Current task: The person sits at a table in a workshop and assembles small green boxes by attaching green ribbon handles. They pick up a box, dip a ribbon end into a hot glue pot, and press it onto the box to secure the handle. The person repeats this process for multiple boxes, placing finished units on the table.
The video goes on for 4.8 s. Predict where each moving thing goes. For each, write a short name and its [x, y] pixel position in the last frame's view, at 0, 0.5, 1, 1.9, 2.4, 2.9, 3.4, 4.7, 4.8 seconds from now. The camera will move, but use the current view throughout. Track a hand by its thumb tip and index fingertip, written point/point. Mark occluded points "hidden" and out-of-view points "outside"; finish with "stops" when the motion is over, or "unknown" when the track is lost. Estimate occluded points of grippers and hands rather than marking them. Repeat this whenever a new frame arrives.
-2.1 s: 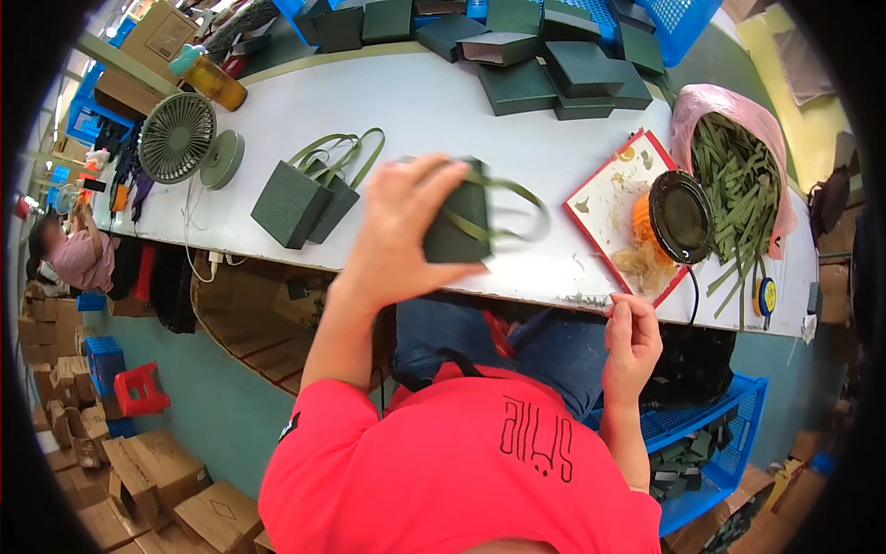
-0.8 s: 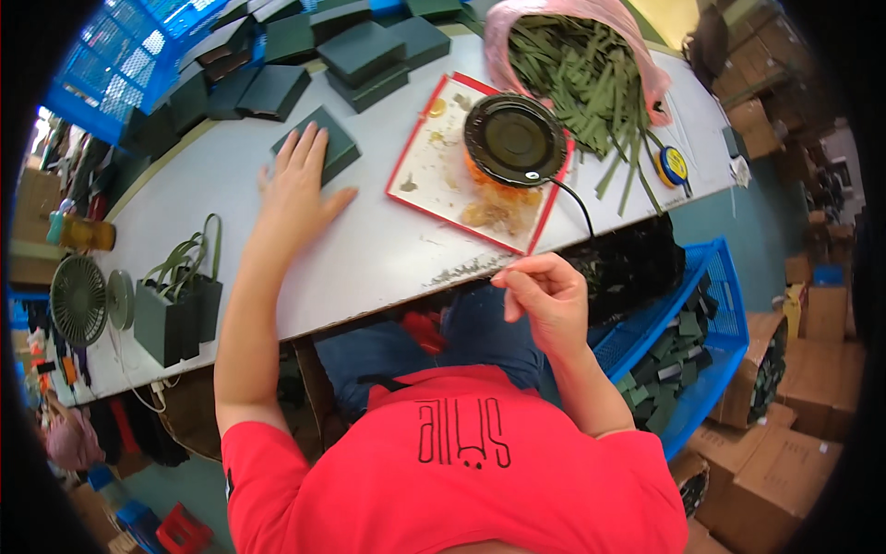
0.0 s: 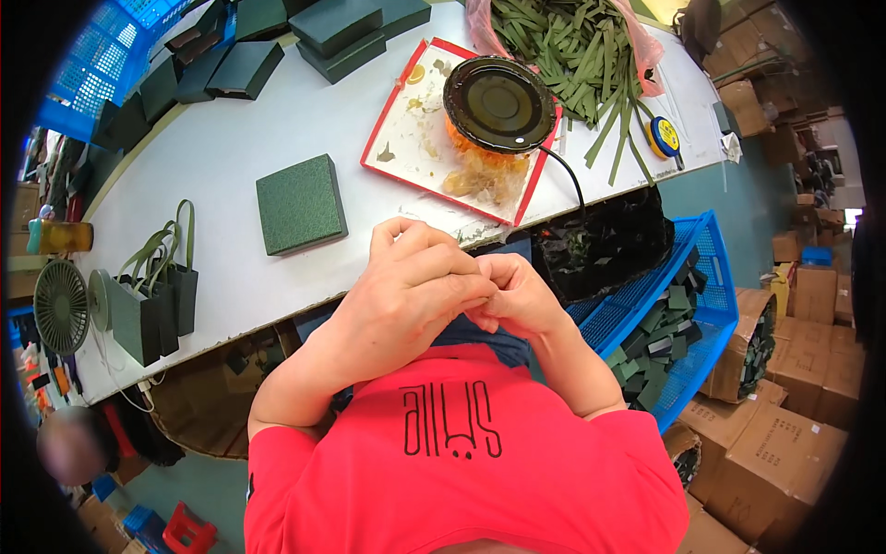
left hand: [468, 299]/[479, 288] [468, 282]/[476, 277] [465, 281]/[476, 273] [467, 277]/[477, 265] [465, 268]/[467, 266] [466, 265]/[469, 255] [453, 253]/[453, 249] [451, 291]/[458, 277] [484, 282]/[482, 252]
right hand: [476, 300]/[477, 298] [506, 270]/[490, 286] [483, 270]/[477, 288] [493, 264]/[482, 284] [483, 257]/[485, 285] [488, 247]/[486, 276] [481, 251]/[481, 281] [597, 204]/[589, 180] [552, 236]/[536, 217]

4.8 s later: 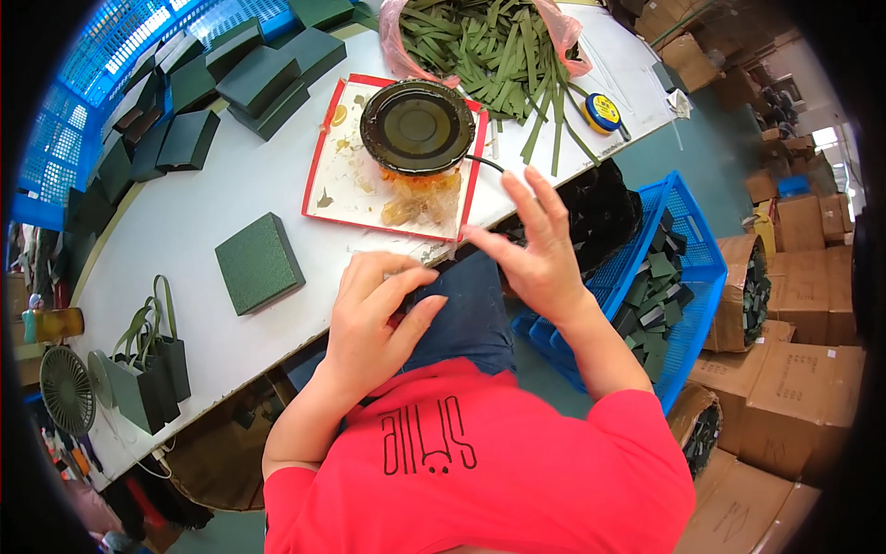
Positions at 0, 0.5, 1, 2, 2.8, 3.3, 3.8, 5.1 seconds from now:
green ribbon strip: [577, 140] [577, 140] [577, 140] [577, 140] [577, 140] [578, 140] [574, 143] [445, 288]
left hand: [435, 302]/[427, 275] [502, 294]/[495, 292] [488, 269]/[479, 262] [486, 248]/[482, 252] [474, 302]/[493, 271] [492, 306]/[489, 298] [429, 347]/[437, 323] [429, 302]/[422, 292]
right hand: [498, 241]/[476, 227] [485, 298]/[480, 276] [569, 321]/[553, 317] [543, 346]/[522, 330] [678, 188]/[675, 188] [603, 154]/[605, 150] [597, 168]/[612, 179] [453, 284]/[447, 266]

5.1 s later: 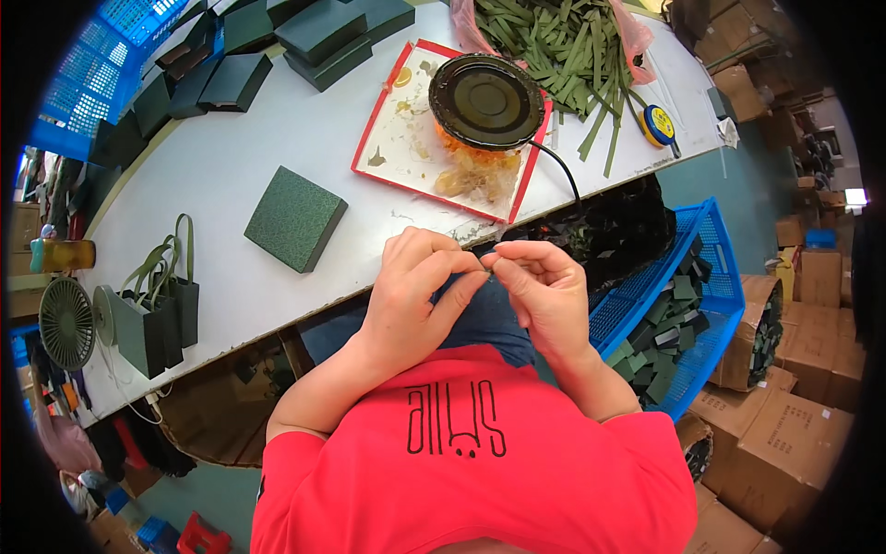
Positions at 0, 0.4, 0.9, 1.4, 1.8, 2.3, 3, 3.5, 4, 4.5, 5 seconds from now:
dark green box: [295, 219] [295, 219] [323, 231] [332, 230] [336, 228] [374, 259] [393, 276] [367, 252] [368, 273] [349, 274] [387, 271]
green ribbon strip: [490, 269] [481, 270] [524, 204] [520, 203] [523, 200] [425, 285] [426, 330] [414, 276] [462, 270] [462, 265] [482, 243]
left hand: [473, 281]/[468, 269] [429, 270]/[414, 230] [347, 272]/[320, 184] [356, 270]/[324, 182] [362, 264]/[324, 180] [396, 312]/[381, 194] [402, 310]/[407, 213] [392, 299]/[371, 192] [390, 319]/[367, 214] [369, 324]/[345, 219] [406, 316]/[393, 218]
right hand: [500, 266]/[496, 247] [492, 271]/[490, 258] [538, 156]/[529, 162] [523, 145]/[523, 157] [529, 149]/[535, 162] [438, 283]/[448, 288] [421, 302]/[440, 314] [464, 264]/[455, 280] [525, 240]/[503, 226] [566, 190]/[546, 176] [536, 146]/[528, 156]

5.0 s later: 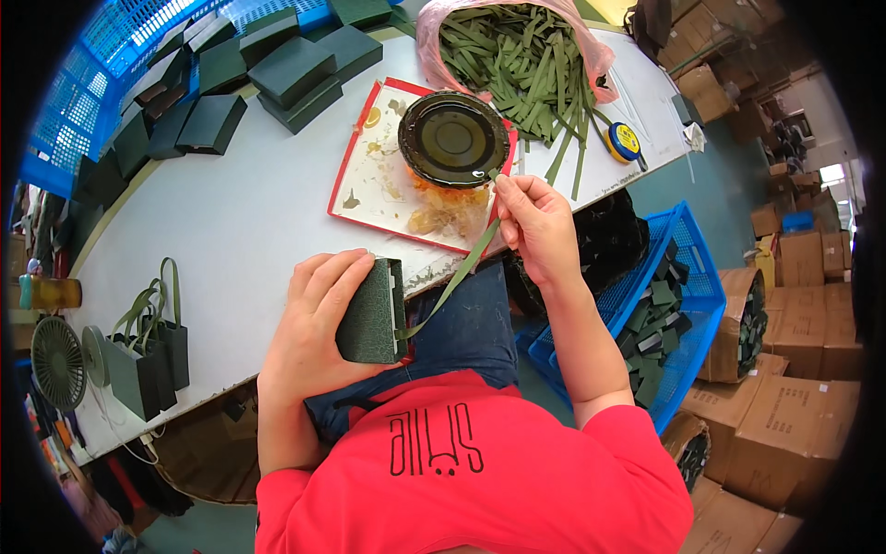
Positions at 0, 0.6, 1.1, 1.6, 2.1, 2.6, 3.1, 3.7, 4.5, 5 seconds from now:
dark green box: [368, 310] [368, 310] [378, 325] [383, 327] [375, 322] [386, 334] [367, 316] [348, 316] [264, 262] [269, 260]
green ribbon strip: [457, 278] [461, 273] [456, 357] [459, 351] [442, 320] [436, 350] [420, 314] [412, 327] [202, 249] [247, 252]
green ribbon strip: [579, 169] [579, 169] [579, 169] [579, 169] [579, 169] [579, 169] [579, 169] [579, 169] [587, 163] [528, 221]
left hand: [390, 351]/[371, 260] [391, 353]/[369, 261] [393, 367]/[377, 260] [394, 365]/[388, 269] [388, 359]/[374, 263] [393, 367]/[395, 274] [385, 357]/[362, 256] [367, 357]/[340, 263] [225, 281]/[224, 298] [307, 296]/[287, 290]
right hand: [503, 179]/[496, 189] [502, 177]/[505, 191] [431, 289]/[438, 296] [415, 298]/[432, 308] [447, 258]/[434, 263] [417, 293]/[419, 293] [551, 214]/[538, 212] [438, 302]/[438, 311] [589, 193]/[590, 190] [539, 207]/[516, 209]

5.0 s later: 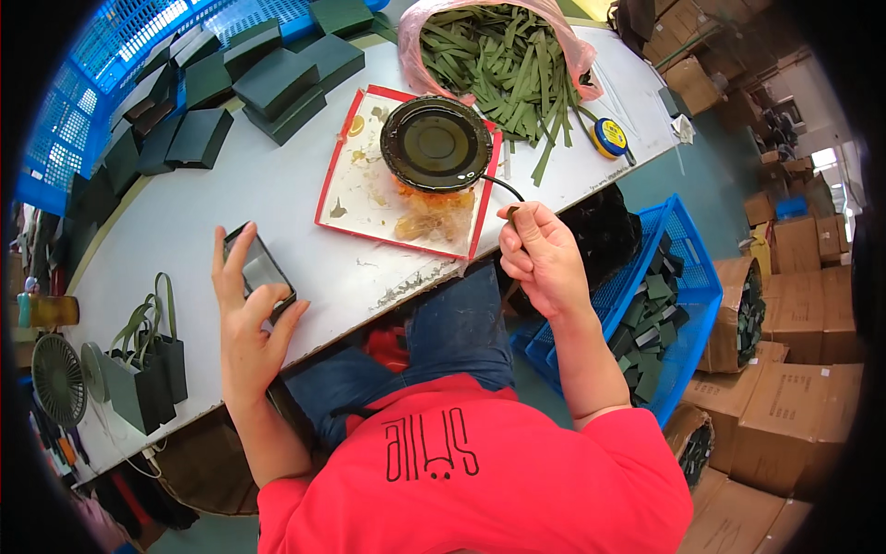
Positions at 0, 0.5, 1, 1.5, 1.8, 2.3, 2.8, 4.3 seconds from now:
dark green box: [259, 273] [296, 279] [293, 283] [291, 287] [291, 287] [297, 288] [347, 311] [345, 320]
green ribbon strip: [238, 266] [292, 268] [295, 282] [298, 295] [298, 297] [288, 299] [322, 331] [326, 342]
green ribbon strip: [514, 222] [478, 229] [474, 235] [477, 250] [481, 265] [478, 286] [378, 340] [383, 337]
left hand: [298, 307]/[277, 302] [325, 309]/[312, 251] unknown
right hand: [524, 208]/[502, 211] [496, 193]/[480, 206] [499, 195]/[473, 211] [474, 190]/[461, 206] [467, 189]/[460, 205] [472, 213]/[464, 231] [384, 340]/[400, 355] [400, 301]/[404, 302]

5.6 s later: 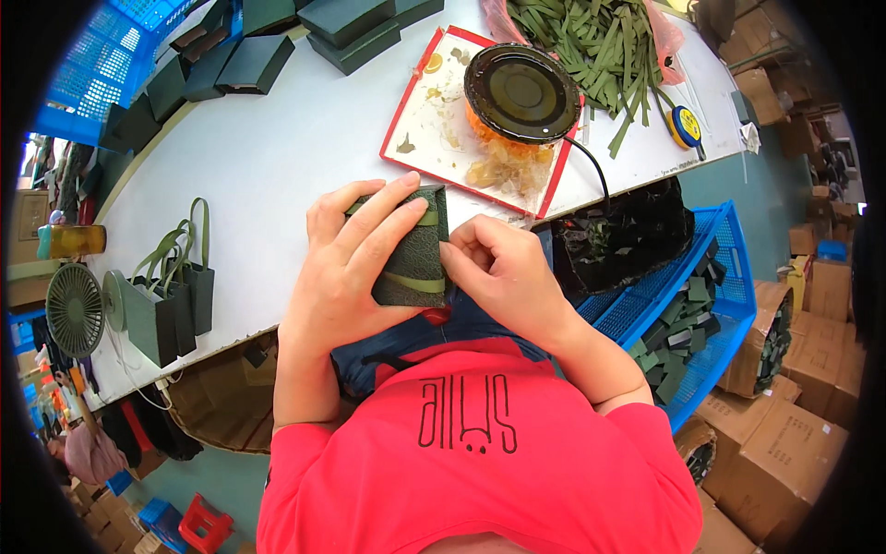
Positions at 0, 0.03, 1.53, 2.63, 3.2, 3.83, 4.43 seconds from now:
dark green box: [408, 247] [407, 246] [379, 256] [384, 255] [390, 256] [407, 278] [401, 276]
green ribbon strip: [399, 280] [398, 279] [358, 288] [369, 284] [376, 284] [389, 301] [383, 299]
green ribbon strip: [451, 288] [451, 287] [501, 242] [502, 239] [498, 278] [496, 321] [490, 292]
left hand: [414, 286]/[417, 202] [414, 285]/[416, 201] [405, 303]/[371, 209] [403, 302]/[385, 217] [410, 303]/[390, 207] [423, 324]/[422, 215] [416, 325]/[417, 217]
right hand: [448, 253]/[460, 253] [451, 252]/[460, 254] [590, 209]/[562, 188] [547, 142]/[536, 162] [534, 186]/[526, 205] [454, 241]/[465, 257] [471, 219]/[456, 242]

